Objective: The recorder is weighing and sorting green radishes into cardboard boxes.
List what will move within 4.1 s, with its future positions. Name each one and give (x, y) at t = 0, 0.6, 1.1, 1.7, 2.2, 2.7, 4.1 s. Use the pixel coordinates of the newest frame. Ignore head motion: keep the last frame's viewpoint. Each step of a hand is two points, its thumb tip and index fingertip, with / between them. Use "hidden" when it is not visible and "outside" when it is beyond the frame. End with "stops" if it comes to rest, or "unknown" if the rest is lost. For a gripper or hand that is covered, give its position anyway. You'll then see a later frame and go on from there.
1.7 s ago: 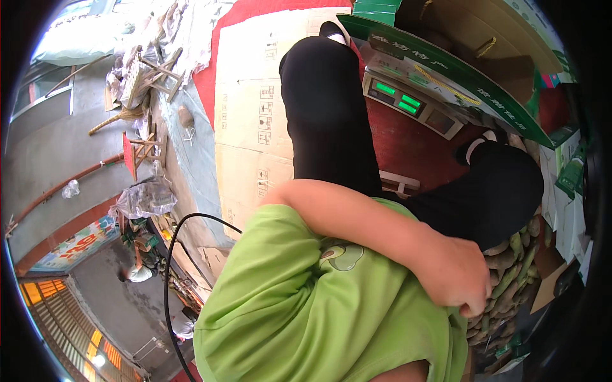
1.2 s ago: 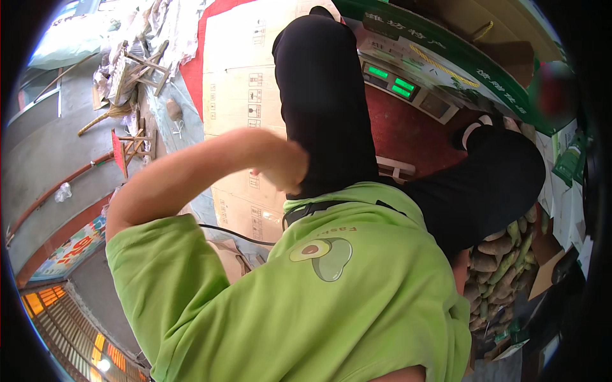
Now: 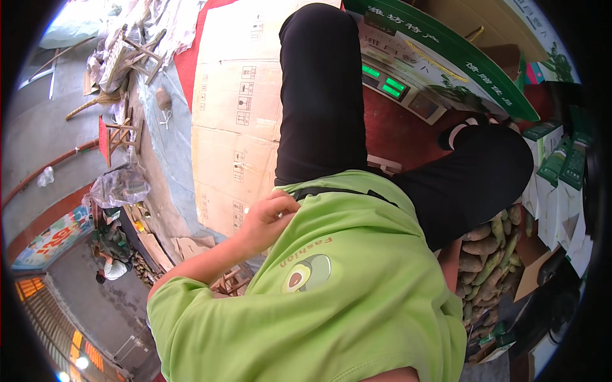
left hand: (297, 217)/(300, 206) (297, 200)/(301, 189) (299, 203)/(303, 189) (301, 200)/(304, 187) (311, 201)/(319, 165) (292, 197)/(303, 167) (310, 147)/(314, 148)

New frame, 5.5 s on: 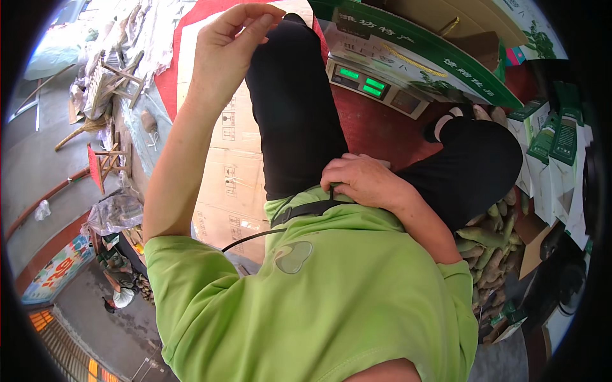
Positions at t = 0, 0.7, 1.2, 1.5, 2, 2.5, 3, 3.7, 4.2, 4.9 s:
long green radish: (483, 236) (483, 236) (483, 236) (483, 236) (483, 236) (483, 236) (486, 230) (507, 219) (563, 82) (449, 28)
left hand: (264, 18)/(274, 11) (287, 7)/(296, 0) outside outside outside outside outside outside outside outside
right hand: (338, 193)/(332, 189) (332, 200)/(327, 198) (339, 183)/(333, 176) (504, 163)/(506, 157) (460, 205)/(457, 206) (450, 229)/(448, 226) (466, 242)/(464, 245) (525, 247)/(522, 244) unknown

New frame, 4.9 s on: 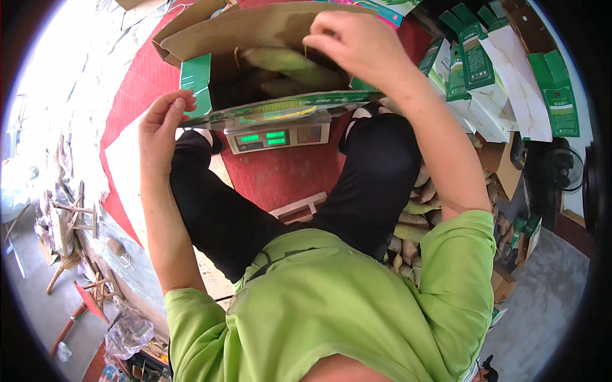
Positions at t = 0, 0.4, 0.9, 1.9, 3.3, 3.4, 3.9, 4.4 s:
green and white cardboard gift box: (275, 72) (275, 72) (275, 72) (271, 64) (165, 240) (175, 247) (204, 274) (204, 274)
left hand: (181, 100)/(188, 93) (167, 94)/(177, 88) (170, 95)/(176, 90) (240, 115)/(244, 110) (142, 287)/(145, 281) (151, 283)/(153, 277) (146, 232)/(148, 224) (254, 138)/(262, 135)
right hand: (318, 40)/(328, 38) (412, 82)/(412, 85) (411, 114)/(410, 117) (342, 14)/(344, 8) (145, 225)/(147, 218) (141, 236)/(142, 227) (292, 23)/(291, 27) (539, 88)/(545, 88)

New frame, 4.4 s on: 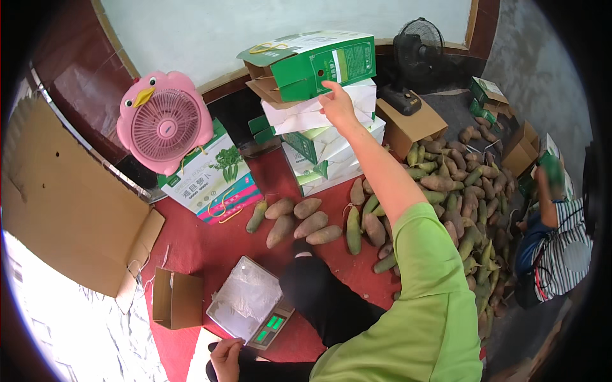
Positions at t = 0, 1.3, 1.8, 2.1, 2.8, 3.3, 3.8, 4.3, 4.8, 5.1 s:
green and white cardboard gift box: (311, 67) (196, 101) (204, 302) (221, 298) (225, 302) stops
green radish with thin root: (386, 263) (386, 263) (387, 262) (388, 261) (389, 260) (388, 260) (377, 244) (223, 253) hidden hidden
left hand: (238, 345)/(240, 341) (216, 334)/(200, 325) (211, 353)/(207, 347) (211, 336)/(210, 333) (221, 331)/(217, 325) (217, 337)/(214, 331) (223, 338)/(221, 327) (221, 339)/(221, 331) (222, 340)/(222, 334) (221, 343)/(222, 336)
right hand: (318, 97)/(321, 85) (312, 71)/(309, 74) (222, 258)/(230, 258) (236, 246)/(237, 243) (393, 254)/(397, 249) (404, 236)/(406, 238) (388, 223)/(384, 229) (209, 200)/(209, 215) (210, 299)/(211, 294) (207, 285)/(207, 280)

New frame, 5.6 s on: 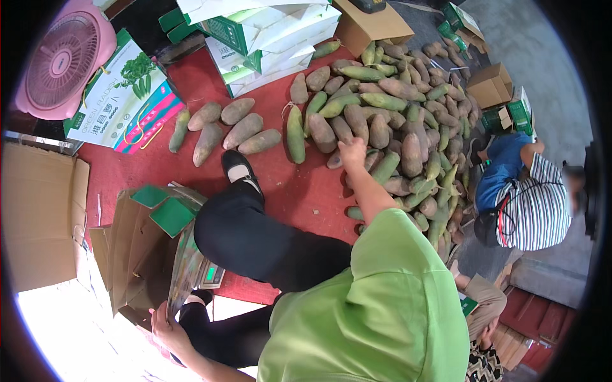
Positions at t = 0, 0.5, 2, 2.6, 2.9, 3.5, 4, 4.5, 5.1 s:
green and white cardboard gift box: (159, 256) (159, 256) (159, 256) (159, 256) (159, 256) (162, 254) (159, 256) (162, 270) (163, 263)
slender muddy brown radish: (341, 130) (342, 130) hidden hidden hidden hidden hidden hidden (183, 261)
plump muddy brown radish: (322, 133) (322, 133) (322, 133) (322, 133) (310, 136) (308, 140) (304, 136) (124, 225) (166, 266)
right hand: (338, 143)/(352, 142) (340, 146)/(355, 141) (154, 282)/(159, 273) (257, 150)/(259, 143) (311, 149)/(318, 135) (311, 144)/(310, 134) (303, 136)/(312, 115) (120, 249)/(85, 219) (129, 263)/(123, 256)

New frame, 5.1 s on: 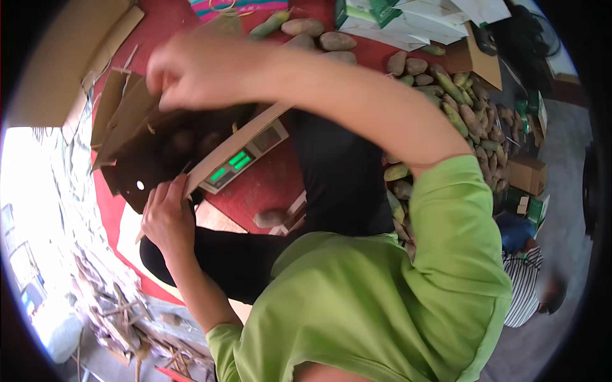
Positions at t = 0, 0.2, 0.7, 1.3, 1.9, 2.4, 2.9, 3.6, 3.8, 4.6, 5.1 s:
long green radish: (378, 94) (378, 94) (378, 94) (379, 100) (365, 70) (179, 84) (228, 110) stops
small muddy brown radish: (271, 219) (271, 219) (271, 219) (271, 219) (271, 219) (271, 219) (271, 219) (271, 219) (271, 219) (267, 209) (254, 220)
left hand: (181, 191)/(184, 175) (179, 193)/(181, 176) (172, 200)/(176, 179) (178, 206)/(179, 184) (182, 193)/(182, 179) (183, 190)/(185, 178) (183, 189)/(183, 177) (191, 207)/(190, 194) (254, 207)/(255, 196) (276, 216)/(269, 208) (259, 250)/(237, 197)
right hand: (173, 95)/(167, 84) (318, 10)/(312, 3) (351, 130)/(357, 127) (366, 114)/(376, 117) (372, 91)/(365, 85) (261, 73)/(219, 38) (294, 12)/outside (348, 160)/(344, 156) (344, 164)/(340, 158) (341, 166)/(336, 161) (335, 163)/(330, 158)

